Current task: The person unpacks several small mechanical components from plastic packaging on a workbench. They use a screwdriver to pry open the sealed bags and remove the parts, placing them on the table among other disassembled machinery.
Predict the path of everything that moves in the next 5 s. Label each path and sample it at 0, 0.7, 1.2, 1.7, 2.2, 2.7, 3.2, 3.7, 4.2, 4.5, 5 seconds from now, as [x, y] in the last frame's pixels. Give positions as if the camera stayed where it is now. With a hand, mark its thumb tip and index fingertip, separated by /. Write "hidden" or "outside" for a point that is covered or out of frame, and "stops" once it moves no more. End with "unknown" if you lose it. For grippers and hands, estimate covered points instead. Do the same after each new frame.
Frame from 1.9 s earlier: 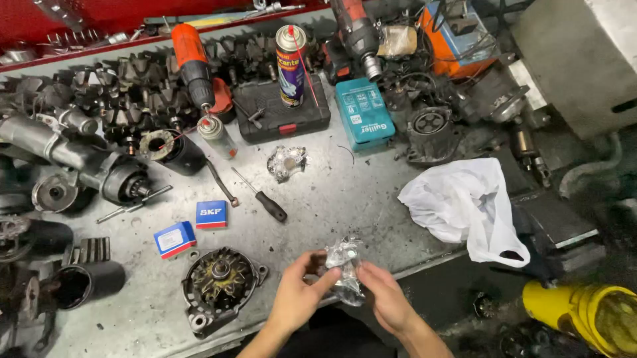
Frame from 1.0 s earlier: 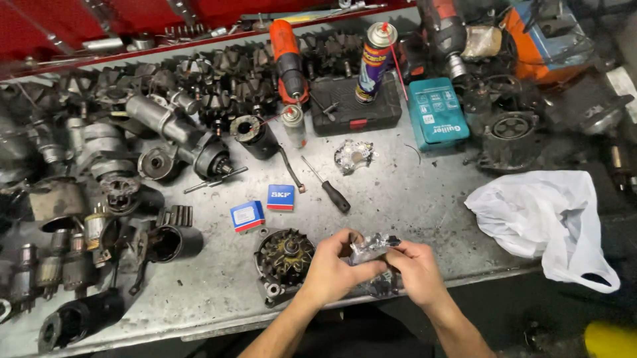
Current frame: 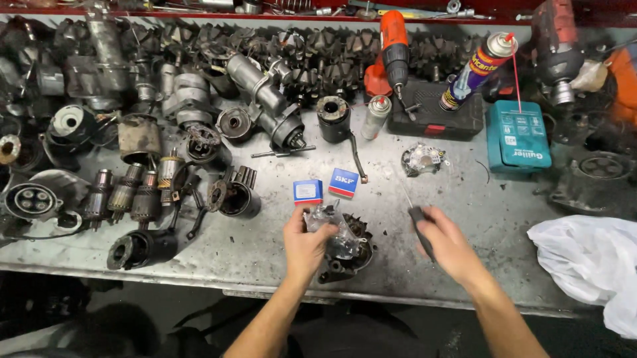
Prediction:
black-handled screwdriver: [419, 223] [401, 267] [404, 271] [560, 246] [450, 225] [467, 242] stops
alternator rectifier in clear plastic wrap: [334, 231] [358, 217] [383, 247] [281, 201] [366, 237] [388, 221] [408, 254] [409, 260] [404, 279] [405, 277] [399, 270]
left hand: [336, 225]/[324, 212] [340, 205]/[343, 211] [366, 225]/[366, 230] [231, 165]/[274, 177] [348, 203]/[355, 205] [386, 201]/[401, 210] [387, 256]/[390, 226] [400, 279]/[389, 239] [399, 297]/[412, 244] [417, 316]/[425, 248] [406, 296]/[412, 242]
right hand: [421, 224]/[413, 225] [414, 275]/[399, 274] [419, 274]/[401, 278] [558, 263]/[556, 251] [443, 242]/[460, 226] [406, 227]/[411, 218] [420, 274]/[425, 270] [425, 277]/[440, 271] [434, 284]/[432, 276] [428, 286]/[437, 281] [404, 272]/[404, 263]

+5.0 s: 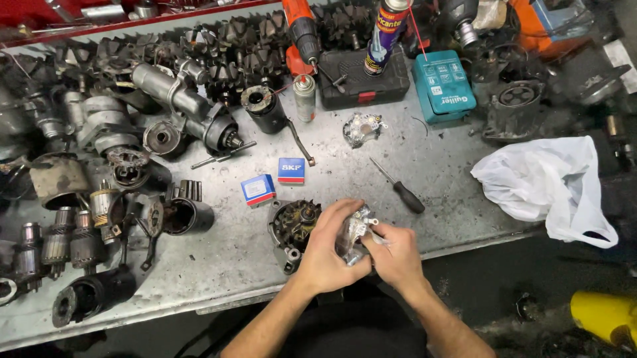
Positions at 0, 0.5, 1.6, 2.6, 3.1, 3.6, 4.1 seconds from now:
black-handled screwdriver: [402, 190] [402, 190] [406, 224] [373, 242] [372, 245] [352, 263] [348, 257]
alternator rectifier in clear plastic wrap: [356, 234] [354, 244] [306, 210] [316, 202] [323, 212] [319, 221] [319, 215]
left hand: [365, 256]/[358, 203] [361, 265]/[351, 205] [283, 199]/[320, 183] [294, 196]/[334, 180] [307, 217]/[334, 175] [302, 240]/[330, 181] [307, 231]/[331, 173]
right hand: [364, 235]/[363, 226] [376, 237]/[369, 238] [407, 237]/[407, 217] [373, 257]/[375, 233] [373, 259]/[374, 234] [364, 281]/[360, 284] [358, 279]/[355, 280]

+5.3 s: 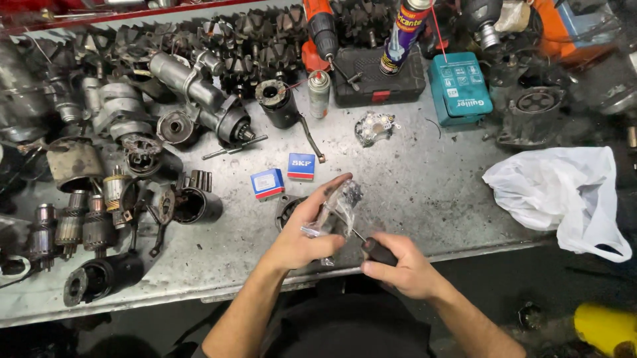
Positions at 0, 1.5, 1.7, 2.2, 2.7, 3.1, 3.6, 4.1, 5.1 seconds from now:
black-handled screwdriver: [371, 248] [461, 298] [450, 254] [436, 197] [442, 196] stops
alternator rectifier in clear plastic wrap: [336, 214] [402, 275] [289, 229] [353, 210] [373, 239] [373, 254] [376, 249] [371, 236] [390, 224]
left hand: [338, 245]/[347, 179] [378, 309]/[421, 267] [276, 255]/[317, 209] [364, 234]/[360, 187] [367, 246]/[372, 222] [364, 255]/[379, 240] [368, 259]/[382, 233] [366, 233]/[382, 214] [393, 222]/[387, 204]
right hand: [364, 266]/[369, 258] [444, 338]/[461, 331] [577, 313]/[585, 325] [433, 203]/[445, 197] [390, 235]/[414, 228] [413, 242]/[424, 235] [407, 224]/[402, 221] [446, 196]/[449, 179] [414, 206]/[415, 203]

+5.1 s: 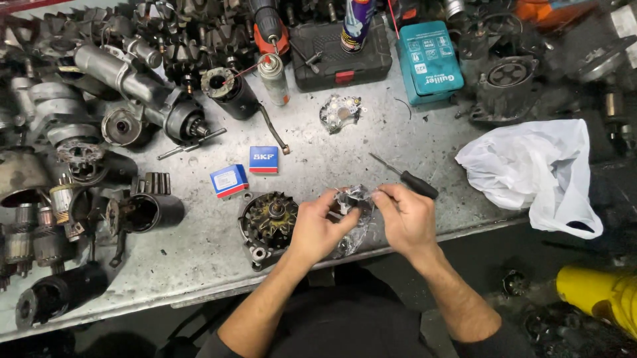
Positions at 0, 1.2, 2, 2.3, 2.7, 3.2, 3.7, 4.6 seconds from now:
alternator rectifier in clear plastic wrap: [354, 214] [343, 216] [351, 231] [353, 231] [347, 218] [343, 211] [357, 221] [348, 219]
left hand: [356, 212]/[351, 192] [346, 218]/[344, 198] [356, 233]/[356, 222] [358, 235]/[356, 226] [351, 225]/[347, 204] [333, 236]/[343, 226] [335, 235]/[348, 223] [339, 222]/[332, 208]
right hand: [377, 193]/[380, 190] [390, 177]/[396, 156] [369, 190]/[359, 193] [360, 188]/[350, 192] [362, 204]/[357, 199] [415, 180]/[407, 178] [375, 215]/[375, 205] [381, 219]/[385, 216]

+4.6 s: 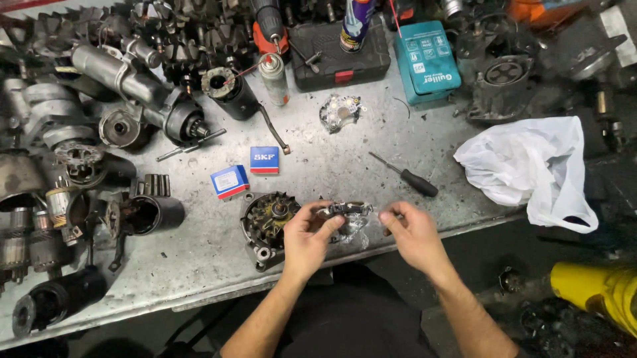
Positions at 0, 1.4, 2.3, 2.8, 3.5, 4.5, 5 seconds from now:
alternator rectifier in clear plastic wrap: [348, 217] [360, 234] [349, 210] [344, 214] [350, 203] [391, 219] [401, 215]
left hand: [340, 219]/[333, 206] [351, 214]/[351, 208] [345, 201]/[336, 199] [339, 195]/[330, 193] [346, 190]/[341, 178] [373, 227]/[374, 204] [391, 237]/[390, 214]
right hand: [382, 217]/[385, 214] [395, 258]/[401, 252] [360, 216]/[360, 200] [357, 237]/[352, 229] [368, 203]/[362, 186] [380, 221]/[378, 202] [398, 200]/[380, 200]

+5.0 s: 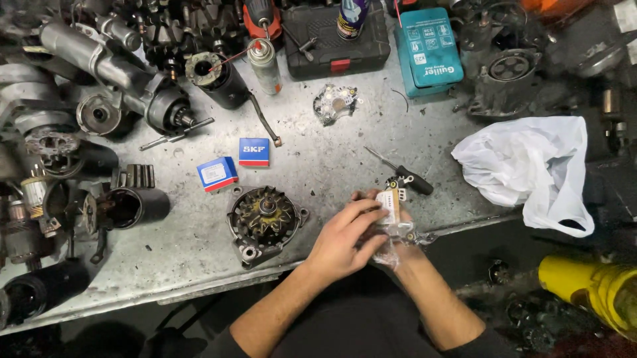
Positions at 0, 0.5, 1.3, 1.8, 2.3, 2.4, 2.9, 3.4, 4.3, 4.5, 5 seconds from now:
alternator rectifier in clear plastic wrap: [394, 214] [388, 216] [369, 212] [374, 205] [372, 216] [372, 214] [373, 215] [384, 232] [391, 200] [389, 206] [388, 206]
left hand: [383, 238]/[382, 214] [371, 226]/[368, 218] [349, 220]/[350, 212] [351, 214]/[337, 197] [357, 220]/[352, 210] [356, 213]/[352, 205] [355, 204]/[348, 189] [354, 212]/[351, 205] [375, 209]/[374, 203] [343, 187]/[338, 182] [332, 148]/[326, 136]
right hand: [392, 197]/[374, 197] [389, 196]/[374, 192] [377, 209]/[385, 197] [381, 204]/[384, 197] [377, 214]/[382, 210] [377, 212]/[381, 208] [384, 209]/[383, 205] [391, 229]/[379, 219] [395, 197]/[397, 197] [394, 201]/[400, 200] [390, 200]/[398, 198]

